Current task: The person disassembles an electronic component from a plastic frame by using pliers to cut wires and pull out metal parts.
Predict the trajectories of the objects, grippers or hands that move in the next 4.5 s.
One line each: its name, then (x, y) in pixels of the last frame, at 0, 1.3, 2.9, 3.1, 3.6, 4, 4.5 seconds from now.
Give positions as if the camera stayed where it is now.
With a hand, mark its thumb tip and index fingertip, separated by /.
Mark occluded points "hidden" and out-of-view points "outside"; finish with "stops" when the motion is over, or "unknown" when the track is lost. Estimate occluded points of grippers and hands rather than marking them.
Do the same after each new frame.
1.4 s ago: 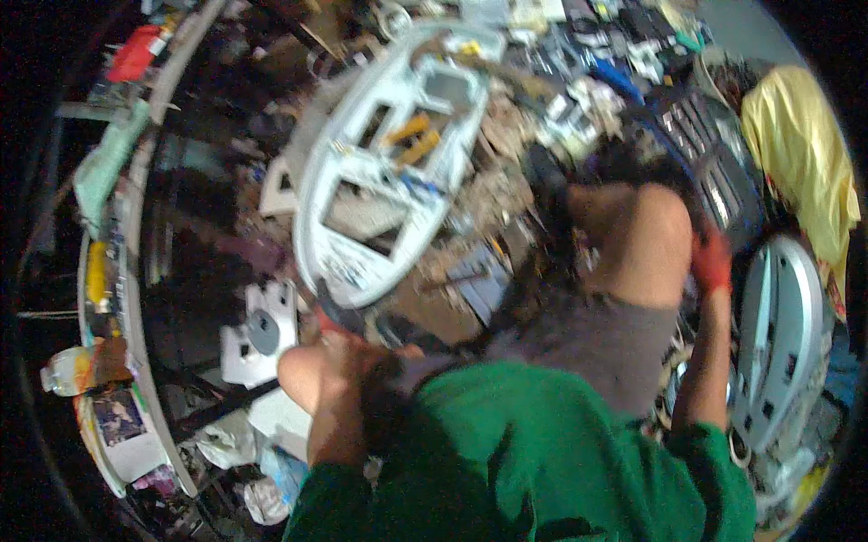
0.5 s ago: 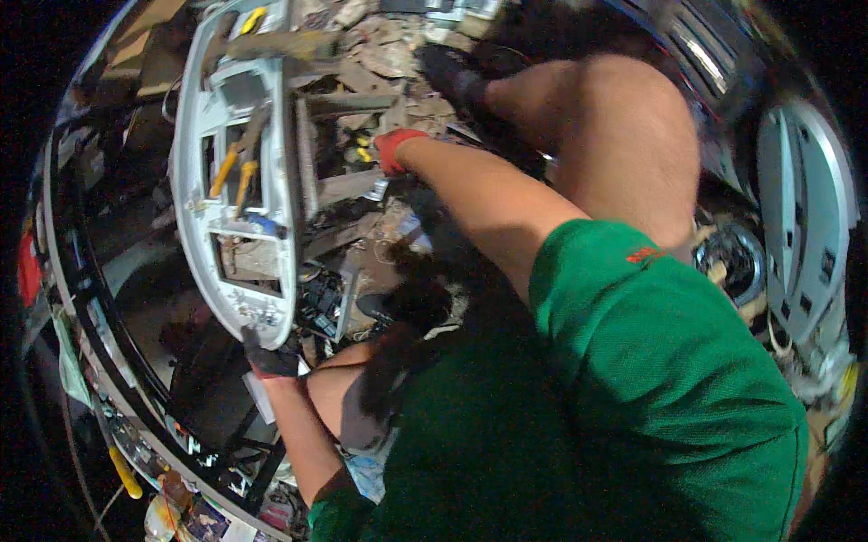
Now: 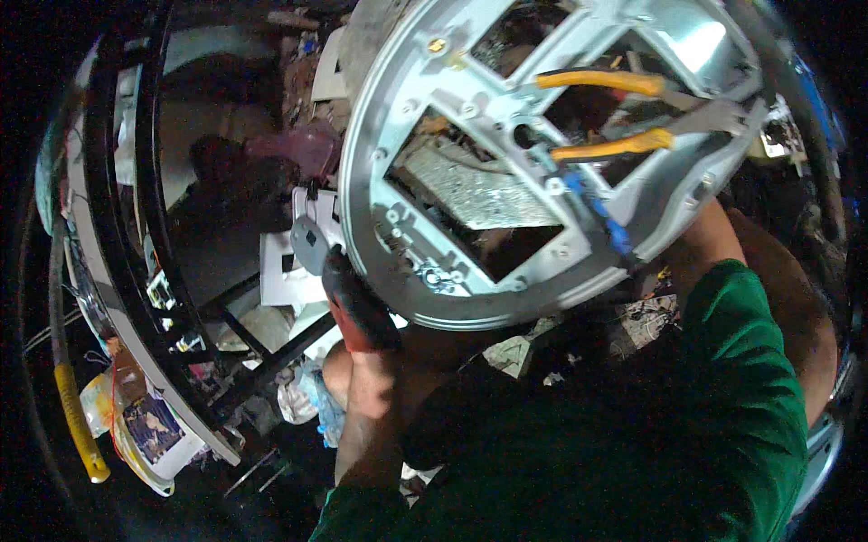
yellow and black handled cutters: hidden (592, 375) (364, 293) (351, 299) (429, 365) (348, 311) (335, 294)
left hand: (331, 267)/(347, 236) (582, 382)/(574, 321) (423, 239)/(426, 218) (438, 226)/(434, 192) (429, 237)/(429, 206) (370, 232)/(392, 194) (372, 234)/(397, 201)
right hand: (661, 165)/(666, 150) (637, 319)/(639, 276) (458, 263)/(437, 228) (436, 259)/(400, 245) (574, 335)/(535, 299) (449, 272)/(406, 235) (388, 255)/(359, 253)

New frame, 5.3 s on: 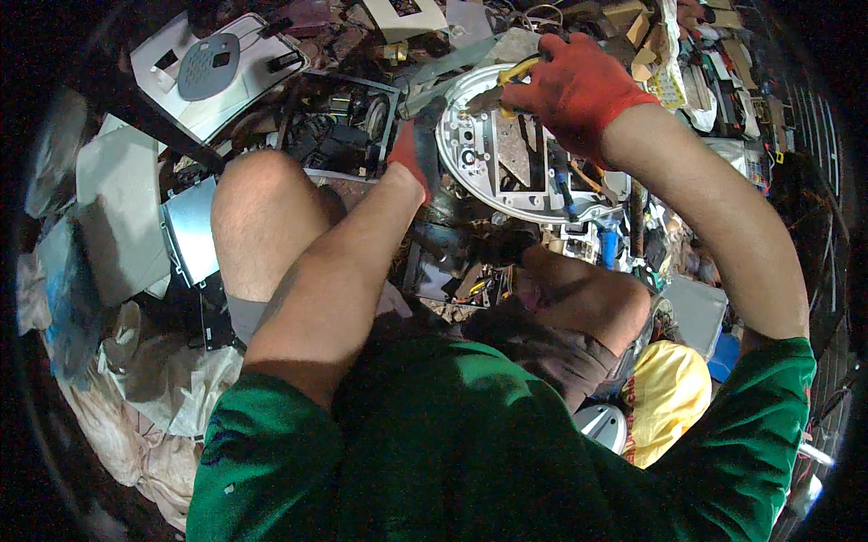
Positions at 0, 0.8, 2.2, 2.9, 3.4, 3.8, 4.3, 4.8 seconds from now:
yellow and black handled cutters: (499, 95) (505, 97) (496, 98) (548, 205) (539, 220) (541, 220) (630, 208) (589, 198)
left hand: (441, 98)/(472, 101) (439, 99)/(466, 104) (436, 99)/(461, 106) (453, 115)/(458, 90) (429, 99)/(442, 88) (421, 98)/(438, 80) (423, 105)/(443, 79) (432, 96)/(454, 65)
right hand: (550, 104)/(518, 97) (564, 114)/(526, 92) (530, 101)/(538, 87) (556, 246)/(562, 231) (538, 258)/(548, 243) (541, 257)/(550, 243) (618, 236)/(625, 220) (583, 237)/(592, 213)

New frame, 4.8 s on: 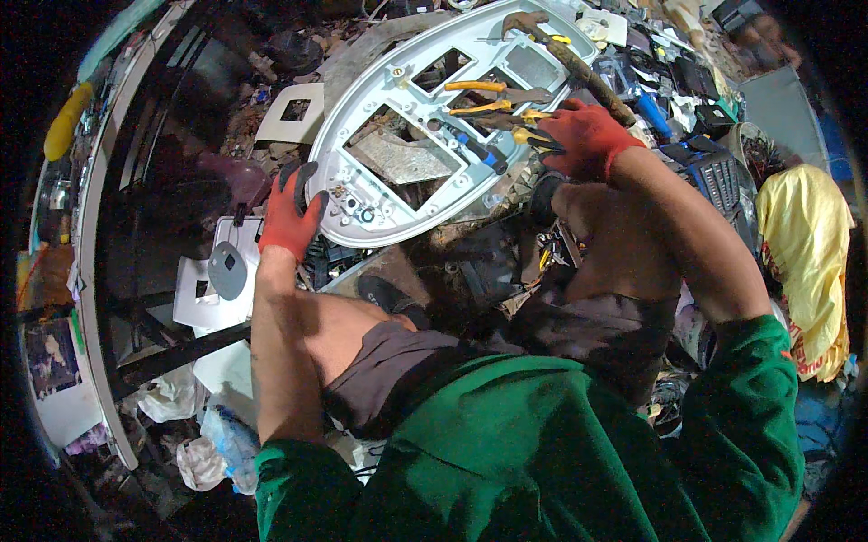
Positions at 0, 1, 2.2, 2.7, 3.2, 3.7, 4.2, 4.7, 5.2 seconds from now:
yellow and black handled cutters: (515, 123) (475, 123) (484, 111) stops
orange-handled long-nose pliers: (506, 95) (506, 95) (418, 90) (354, 224) (463, 328) (447, 213) (402, 204) stops
left hand: (319, 197)/(308, 165) (333, 195)/(312, 159) (328, 198)/(311, 162) (370, 232)/(356, 204) (429, 321)/(432, 293) (385, 241)/(384, 223) (406, 223)/(380, 213) stops
right hand: (556, 159)/(547, 126) (518, 153)/(509, 125) (448, 25)/(421, 3) (396, 185)/(358, 183) (480, 366)/(465, 333) (477, 237)/(455, 203) (437, 200)/(406, 188) (440, 201)/(405, 195) (437, 205)/(407, 196)

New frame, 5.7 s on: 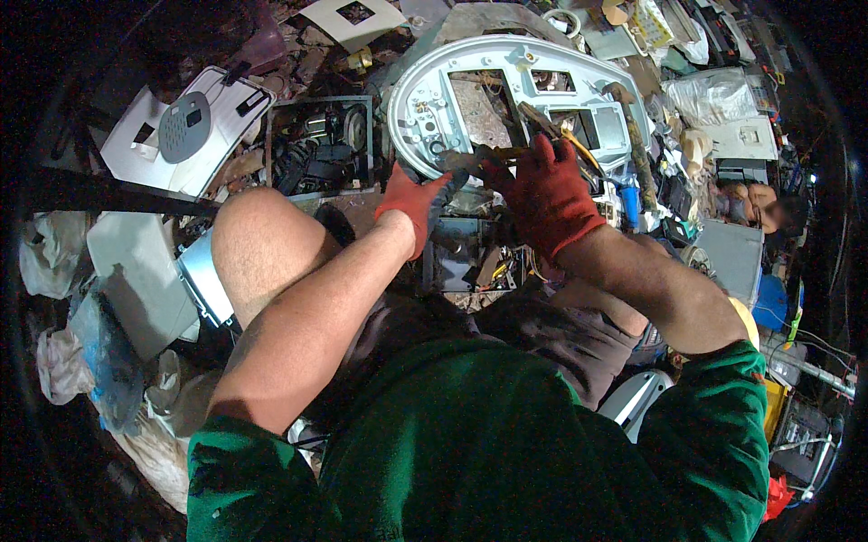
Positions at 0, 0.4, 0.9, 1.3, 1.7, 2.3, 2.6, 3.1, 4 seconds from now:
orange-handled long-nose pliers: (477, 163) (479, 164) (473, 162) (473, 153) (464, 137) (468, 112) (537, 112) (591, 114) (563, 148)
left hand: (453, 175)/(427, 153) (454, 175)/(429, 154) (451, 178)/(424, 155) (452, 174)/(418, 152) (453, 171)/(418, 147) (440, 165)/(397, 144) (420, 163)/(407, 134) (418, 152)/(394, 132) (441, 113)/(442, 76)
right hand: (513, 196)/(488, 161) (512, 202)/(492, 166) (509, 194)/(491, 156) (504, 160)/(482, 134) (500, 131)/(470, 114) (508, 116)/(477, 97) (550, 157)/(553, 105) (595, 158)/(596, 115) (573, 185)/(562, 148)

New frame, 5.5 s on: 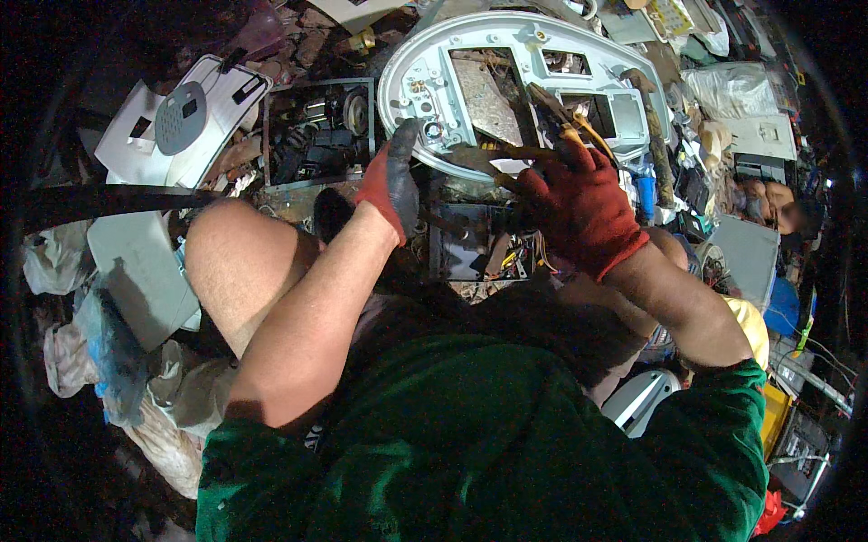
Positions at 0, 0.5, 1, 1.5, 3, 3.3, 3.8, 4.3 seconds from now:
orange-handled long-nose pliers: (486, 160) (484, 163) (477, 159) (479, 157) (468, 141) (474, 137) (492, 163) (529, 143)
left hand: (412, 119)/(437, 115) (412, 122)/(440, 121) (411, 122)/(442, 125) (411, 122)/(442, 125) (411, 122)/(437, 135) (411, 122)/(440, 130) (416, 119)/(441, 121) (419, 128)/(406, 97)
right hand: (527, 189)/(535, 176) (529, 203)/(522, 184) (515, 204)/(506, 184) (525, 196)/(505, 177) (515, 158)/(496, 134) (522, 154)/(508, 134) (527, 205)/(524, 186) (544, 201)/(544, 173)

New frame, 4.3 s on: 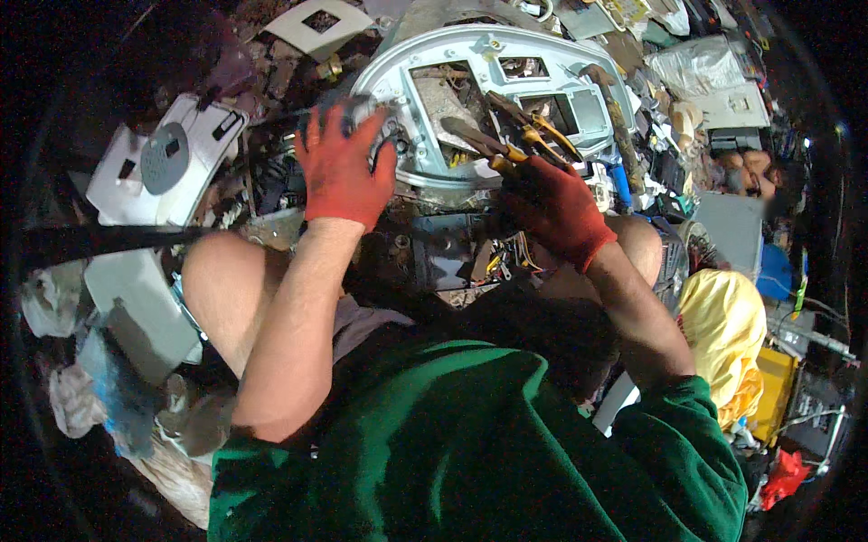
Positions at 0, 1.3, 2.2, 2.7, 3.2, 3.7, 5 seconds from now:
orange-handled long-nose pliers: (488, 146) (566, 147) (467, 174) (447, 172) (446, 170) (444, 170) (421, 153)
left hand: (383, 146)/(367, 119) (391, 87)/(391, 72) (335, 131)/(362, 126) (362, 130)/(383, 125) (368, 126)/(392, 125) (365, 126)/(393, 124) (366, 132)/(400, 140)
right hand: (510, 200)/(507, 172) (571, 198)/(564, 176) (488, 229)/(491, 197) (480, 210)/(483, 193) (480, 217)/(480, 192) (482, 217)/(475, 196) (479, 189)/(464, 167)

